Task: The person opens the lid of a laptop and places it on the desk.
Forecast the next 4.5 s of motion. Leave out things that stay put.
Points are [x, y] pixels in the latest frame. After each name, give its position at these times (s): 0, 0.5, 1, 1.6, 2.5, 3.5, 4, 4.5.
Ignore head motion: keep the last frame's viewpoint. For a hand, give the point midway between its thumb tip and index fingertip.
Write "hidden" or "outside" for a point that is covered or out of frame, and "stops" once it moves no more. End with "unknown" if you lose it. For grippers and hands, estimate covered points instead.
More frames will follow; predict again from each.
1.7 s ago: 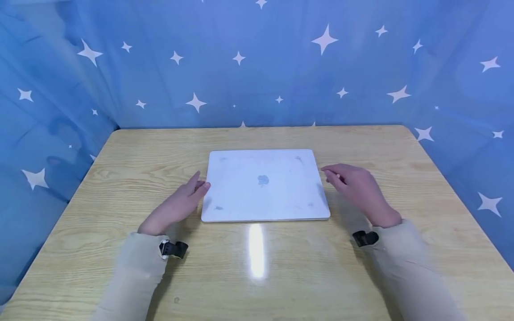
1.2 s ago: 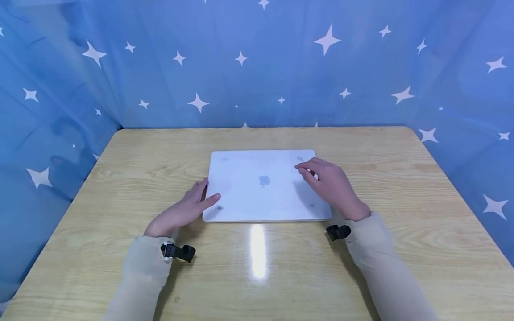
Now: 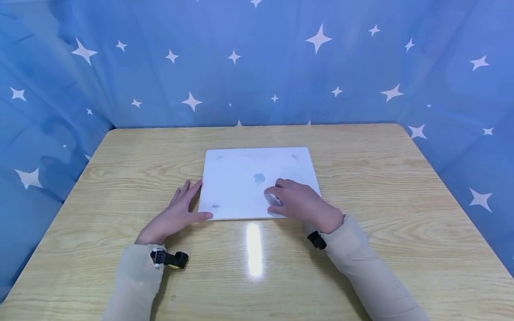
right hand: [276, 206] [271, 211] [269, 211] [262, 214] [265, 213] [271, 211] stops

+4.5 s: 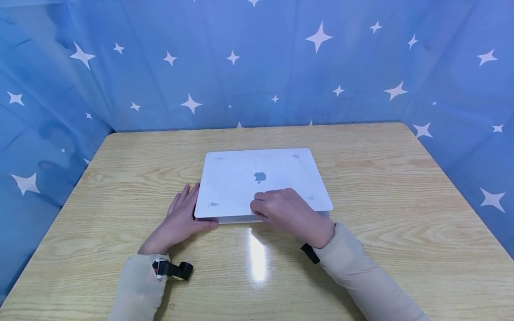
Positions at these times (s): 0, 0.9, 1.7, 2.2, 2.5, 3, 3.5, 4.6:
right hand: [269, 212] [270, 210] [269, 205] [266, 202] [265, 201] [269, 198] [265, 195] [265, 184]

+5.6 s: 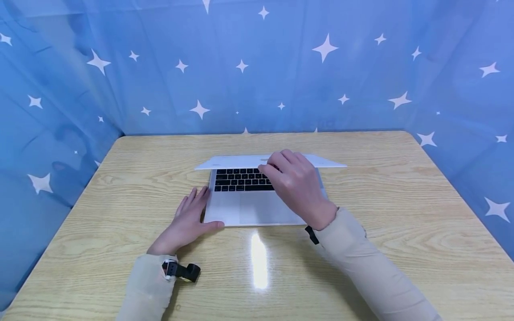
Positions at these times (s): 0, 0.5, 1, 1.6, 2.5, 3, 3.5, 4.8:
silver laptop: [267, 186] [267, 186] [267, 184] [266, 179] [265, 174] [265, 171] [265, 170] [265, 166]
right hand: [273, 166] [271, 161] [270, 155] [268, 138] [269, 127] [267, 126] [267, 123] [265, 117]

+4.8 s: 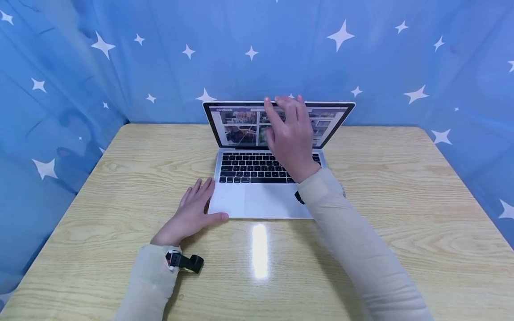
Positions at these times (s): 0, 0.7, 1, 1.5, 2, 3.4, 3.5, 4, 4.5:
right hand: [275, 109] [274, 105] [275, 104] [275, 100] [274, 97] [273, 88] stops

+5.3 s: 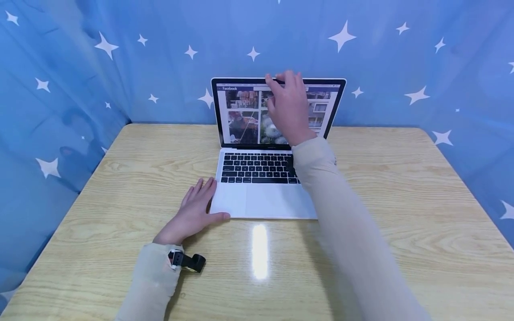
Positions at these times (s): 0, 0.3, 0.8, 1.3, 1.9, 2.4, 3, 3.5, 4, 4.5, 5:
right hand: [276, 82] [275, 82] [275, 82] [274, 81] [274, 81] [272, 81] [271, 84] [270, 85] [271, 85] [274, 89] [278, 101]

